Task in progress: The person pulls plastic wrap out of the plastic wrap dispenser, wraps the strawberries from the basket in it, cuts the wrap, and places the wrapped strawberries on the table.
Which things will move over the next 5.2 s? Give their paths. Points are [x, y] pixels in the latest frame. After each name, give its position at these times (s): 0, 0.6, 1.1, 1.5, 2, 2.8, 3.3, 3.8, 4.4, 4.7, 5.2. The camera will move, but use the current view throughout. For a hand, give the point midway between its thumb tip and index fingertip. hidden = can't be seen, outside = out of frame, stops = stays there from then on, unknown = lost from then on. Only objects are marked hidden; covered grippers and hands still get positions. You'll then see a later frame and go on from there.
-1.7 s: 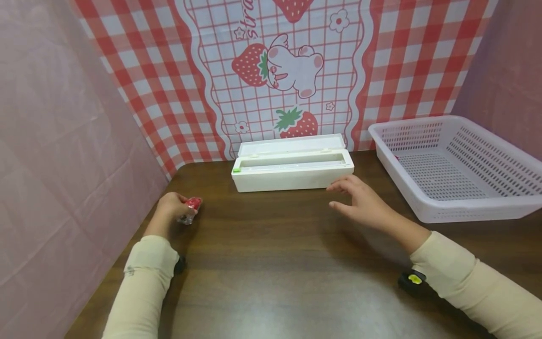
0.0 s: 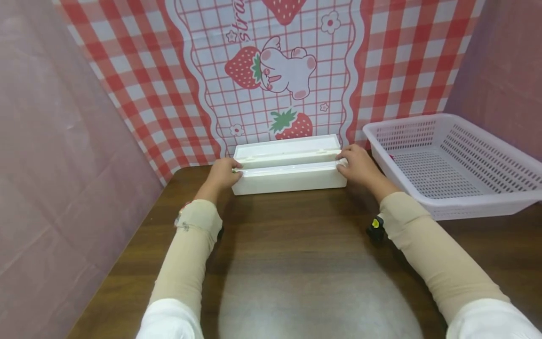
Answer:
clear plastic wrap sheet: [290, 169] [288, 167] [287, 164] [288, 164] [287, 167] [287, 163] [288, 161] [289, 160] [290, 159] stops
left hand: [247, 170] [246, 169] [248, 161] [248, 162] [245, 168] [246, 163] [248, 160] [246, 157] [243, 154] [243, 152] [242, 147]
right hand: [342, 162] [339, 159] [336, 154] [333, 161] [330, 164] [341, 154] [341, 148] [343, 145] [346, 143] [348, 141] [348, 136]

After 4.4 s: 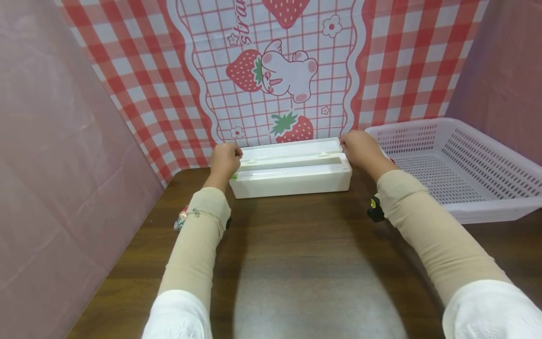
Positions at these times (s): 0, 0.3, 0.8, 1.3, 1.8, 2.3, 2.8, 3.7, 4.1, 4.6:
clear plastic wrap sheet: [290, 162] [291, 160] [290, 158] [290, 156] [291, 153] [291, 150] [290, 146] [290, 142] [290, 138] [290, 135]
left hand: [244, 157] [244, 154] [243, 150] [242, 145] [240, 141] [240, 134] [237, 130] [234, 120] [233, 114] [231, 107]
right hand: [347, 146] [349, 145] [349, 139] [351, 134] [352, 131] [352, 125] [351, 119] [355, 106] [356, 100] [357, 94]

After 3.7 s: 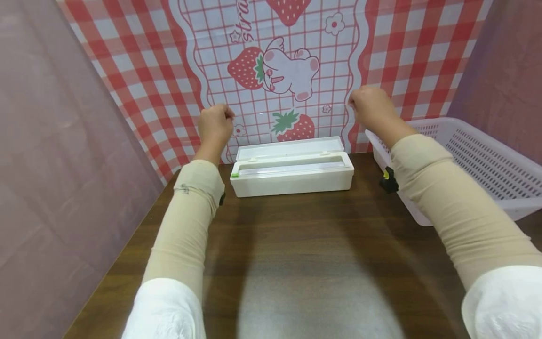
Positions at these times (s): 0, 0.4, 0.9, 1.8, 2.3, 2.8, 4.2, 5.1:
clear plastic wrap sheet: [291, 140] [291, 137] [291, 133] [291, 128] [292, 125] [292, 121] [293, 116] [298, 125]
left hand: [236, 117] [234, 111] [233, 105] [228, 94] [227, 86] [225, 79] [221, 65] [223, 82]
right hand: [357, 105] [358, 98] [359, 93] [363, 78] [366, 70] [366, 62] [373, 48] [389, 69]

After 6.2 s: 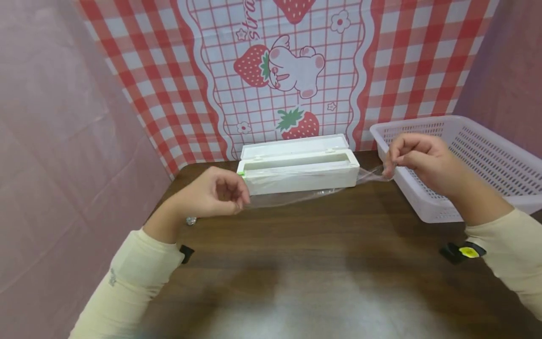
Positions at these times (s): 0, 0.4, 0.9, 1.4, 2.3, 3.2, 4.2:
clear plastic wrap sheet: [305, 186] [306, 215] [305, 223] [304, 225] [308, 228] [316, 225] [316, 225]
left hand: [249, 205] [256, 248] [256, 267] [255, 279] [290, 236] [312, 230] [310, 231]
right hand: [399, 160] [386, 212] [382, 254] [379, 266] [370, 240] [417, 163] [410, 148]

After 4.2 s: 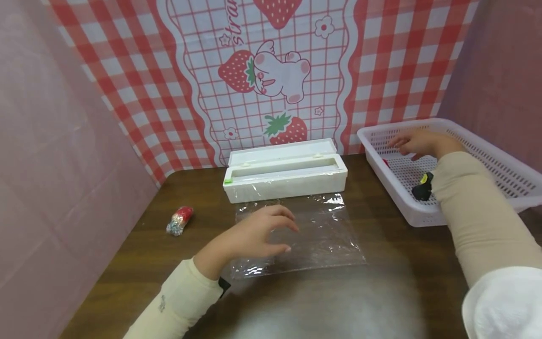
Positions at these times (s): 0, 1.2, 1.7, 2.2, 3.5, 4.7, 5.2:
red and yellow strawberry: [386, 163] hidden hidden [388, 154] [381, 152] [309, 225] [299, 236]

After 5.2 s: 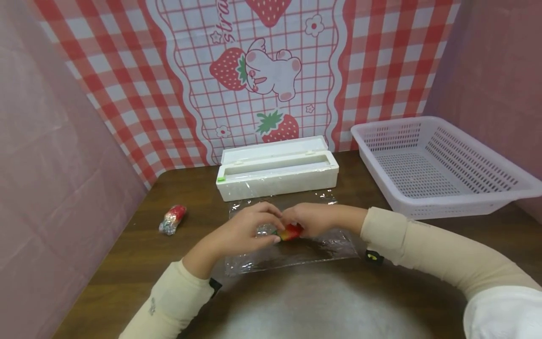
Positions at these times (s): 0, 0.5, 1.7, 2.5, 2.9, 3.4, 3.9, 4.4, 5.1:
clear plastic wrap sheet: [292, 247] [292, 247] [285, 225] [287, 218] [286, 216] [286, 217] [286, 217] [286, 217] [283, 212]
left hand: [286, 235] [286, 235] [237, 277] [239, 247] [241, 231] [245, 232] [244, 241] [245, 240] [283, 238]
right hand: [296, 232] [298, 236] [360, 252] [354, 226] [349, 217] [350, 220] [350, 222] [351, 217] [311, 237]

